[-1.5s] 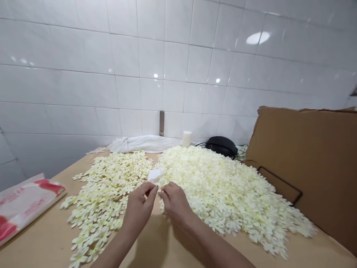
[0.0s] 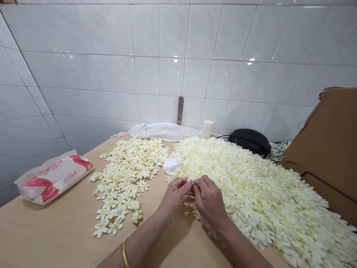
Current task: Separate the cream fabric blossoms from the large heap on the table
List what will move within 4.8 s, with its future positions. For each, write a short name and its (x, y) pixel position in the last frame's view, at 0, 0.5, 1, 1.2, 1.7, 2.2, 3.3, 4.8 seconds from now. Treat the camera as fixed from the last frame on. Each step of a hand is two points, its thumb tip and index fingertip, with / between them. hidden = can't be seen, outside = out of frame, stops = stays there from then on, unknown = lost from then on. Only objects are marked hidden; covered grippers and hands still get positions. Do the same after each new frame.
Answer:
cream fabric blossom: hidden (190, 184) (193, 184) (192, 184) (191, 186) (194, 189) (185, 229) (185, 229)
left hand: (194, 181)/(192, 187) (195, 186)/(190, 184) (198, 187)/(192, 185) (196, 185)/(191, 187) (191, 180)/(186, 189) (192, 183)/(189, 184) (164, 165)/(161, 167) (186, 182)/(182, 188)
right hand: (197, 185)/(193, 189) (191, 183)/(188, 183) (196, 181)/(199, 191) (195, 180)/(200, 193) (192, 181)/(197, 191) (199, 177)/(202, 191) (211, 267)/(197, 240) (202, 176)/(201, 180)

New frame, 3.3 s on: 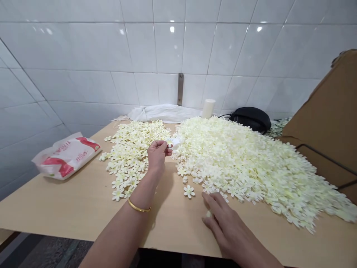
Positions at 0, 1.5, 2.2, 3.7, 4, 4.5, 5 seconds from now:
left hand: (168, 141)/(165, 143) (189, 155)/(186, 160) (197, 154)/(192, 160) (198, 158)/(193, 161) (198, 158)/(193, 162) (194, 156)/(190, 160) (186, 153)/(184, 157)
right hand: (211, 215)/(200, 199) (204, 149)/(203, 153) (196, 152)/(201, 163) (197, 152)/(201, 160) (199, 149)/(204, 161) (209, 149)/(209, 147) (210, 145)/(217, 156)

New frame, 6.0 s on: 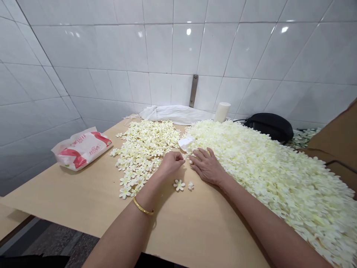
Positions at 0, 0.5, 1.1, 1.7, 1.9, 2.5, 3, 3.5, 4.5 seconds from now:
small cream fabric blossom: (191, 186) (177, 188) (196, 195) (196, 197) (195, 198) hidden hidden hidden hidden
cream fabric blossom: hidden hidden hidden hidden hidden (200, 179) (200, 182) (184, 172) (200, 162)
left hand: (185, 163)/(183, 165) (180, 159)/(176, 165) (198, 187)/(192, 190) (200, 198)/(195, 197) (203, 202)/(198, 199) (199, 184)/(194, 179) (202, 176)/(201, 179) (186, 169)/(185, 170) (198, 163)/(200, 166)
right hand: (193, 165)/(190, 158) (181, 188)/(181, 186) (196, 193)/(190, 192) (199, 196)/(197, 204) (201, 199)/(198, 204) (205, 181)/(202, 186) (204, 177)/(199, 182) (203, 178)/(197, 177) (203, 158)/(197, 162)

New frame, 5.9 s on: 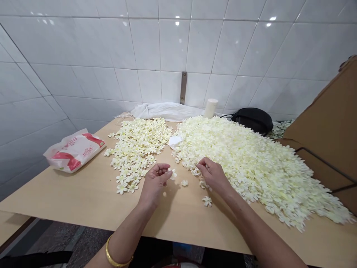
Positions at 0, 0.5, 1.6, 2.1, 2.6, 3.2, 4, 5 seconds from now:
cream fabric blossom: (173, 174) (170, 183) (189, 181) (190, 182) (191, 183) (190, 179) (188, 167) (193, 170)
left hand: (175, 171)/(169, 167) (173, 184)/(168, 178) (189, 181)/(186, 179) (190, 183)/(186, 184) (194, 185)/(189, 183) (190, 183)/(186, 182) (192, 169)/(187, 169) (193, 171)/(189, 171)
right hand: (197, 164)/(201, 171) (191, 188)/(187, 180) (191, 178)/(193, 183) (196, 171)/(198, 183) (190, 179)/(193, 187) (205, 173)/(200, 169) (191, 162)/(193, 173) (196, 162)/(197, 171)

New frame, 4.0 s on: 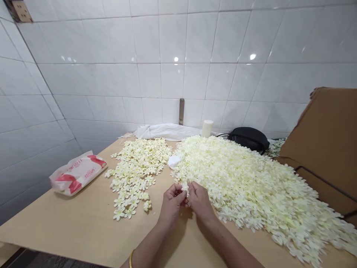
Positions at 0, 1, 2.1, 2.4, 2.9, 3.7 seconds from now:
cream fabric blossom: (185, 188) (190, 192) (189, 194) (189, 194) (186, 189) (188, 194)
right hand: (188, 183)/(191, 195) (193, 183)/(195, 193) (197, 183)/(195, 189) (192, 187)/(189, 187) (190, 185)/(194, 197) (188, 189)/(190, 196)

